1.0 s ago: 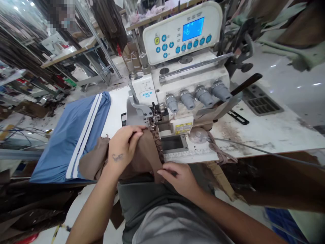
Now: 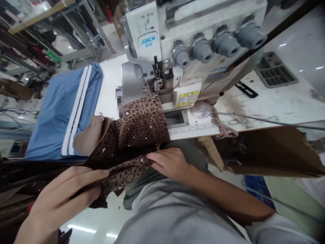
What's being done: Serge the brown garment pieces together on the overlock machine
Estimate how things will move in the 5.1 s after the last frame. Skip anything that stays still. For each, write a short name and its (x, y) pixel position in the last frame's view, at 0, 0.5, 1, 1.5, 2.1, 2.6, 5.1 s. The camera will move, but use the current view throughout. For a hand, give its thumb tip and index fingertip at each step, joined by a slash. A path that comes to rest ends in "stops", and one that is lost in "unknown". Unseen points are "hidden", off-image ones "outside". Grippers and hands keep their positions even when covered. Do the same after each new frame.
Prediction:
brown garment with leopard-print side: (133, 136) (132, 135) (134, 135) (134, 132) (134, 132) (145, 132) (113, 119)
left hand: (85, 191)/(96, 198) (91, 179)/(99, 187) (90, 183)/(96, 191) (95, 158)/(100, 156) (141, 103)/(144, 103) (142, 116)/(154, 101) (102, 140)/(100, 136)
right hand: (150, 161)/(146, 158) (141, 168)/(144, 169) (155, 166)/(153, 159) (139, 168)/(141, 168) (156, 151)/(161, 155) (162, 152)/(166, 155) (153, 144)/(167, 156)

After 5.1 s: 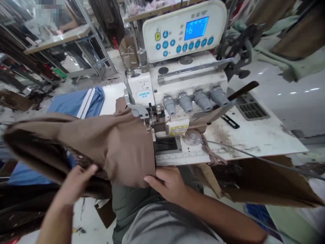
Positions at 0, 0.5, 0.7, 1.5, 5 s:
brown garment with leopard-print side: (109, 146) (115, 146) (115, 145) (119, 138) (127, 223)
left hand: (96, 166)/(95, 160) (93, 169)/(93, 157) (92, 169)/(89, 161) (109, 149)/(104, 132) (122, 192)/(125, 167)
right hand: (146, 176)/(161, 186) (147, 170)/(162, 180) (146, 167)/(161, 178) (147, 169)/(156, 179) (136, 178)/(141, 172)

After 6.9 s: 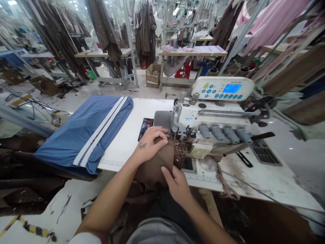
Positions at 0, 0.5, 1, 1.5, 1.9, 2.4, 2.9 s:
brown garment with leopard-print side: (151, 173) (152, 173) (146, 176) (148, 179) (161, 179) (162, 171) (159, 166)
left hand: (167, 140)/(167, 141) (164, 140)/(166, 138) (159, 141)/(159, 142) (153, 144)/(154, 145) (170, 144)/(168, 142) (170, 143)/(166, 141) (143, 149)/(141, 142)
right hand: (163, 167)/(158, 164) (160, 164)/(158, 172) (153, 168)/(152, 176) (154, 172)/(153, 182) (171, 172)/(174, 182) (170, 180)/(178, 192) (173, 177)/(177, 190)

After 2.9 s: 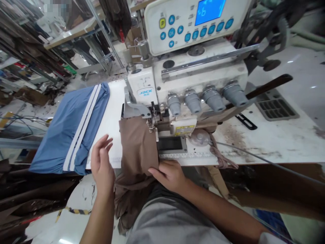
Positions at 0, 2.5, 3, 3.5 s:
brown garment with leopard-print side: (136, 159) (118, 173) (113, 149) (103, 139)
left hand: (110, 147)/(111, 137) (72, 211)/(72, 196) unknown
right hand: (151, 169)/(161, 178) (155, 181)/(162, 191) (152, 149)/(159, 161) (147, 172)/(158, 185)

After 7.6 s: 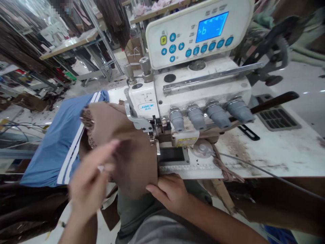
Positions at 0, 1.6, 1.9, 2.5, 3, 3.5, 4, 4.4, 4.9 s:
brown garment with leopard-print side: (124, 142) (98, 132) (106, 137) (136, 216) (116, 228) (141, 182) (132, 191) (138, 183) (138, 181)
right hand: (150, 185)/(158, 194) (149, 167)/(146, 171) (146, 176)/(145, 163) unknown

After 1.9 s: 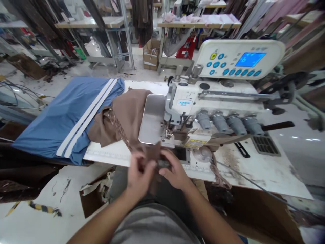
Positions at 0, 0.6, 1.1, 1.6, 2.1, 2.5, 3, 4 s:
brown garment with leopard-print side: (127, 121) (144, 193) (126, 199) (150, 167) (143, 172) (148, 168) (149, 166) (151, 154)
left hand: (148, 155)/(145, 149) (136, 167)/(136, 160) (129, 168)/(138, 164) (155, 144)/(160, 131) (161, 147)/(161, 148) (153, 144)/(159, 144) (154, 142)/(158, 143) (152, 124)/(150, 122)

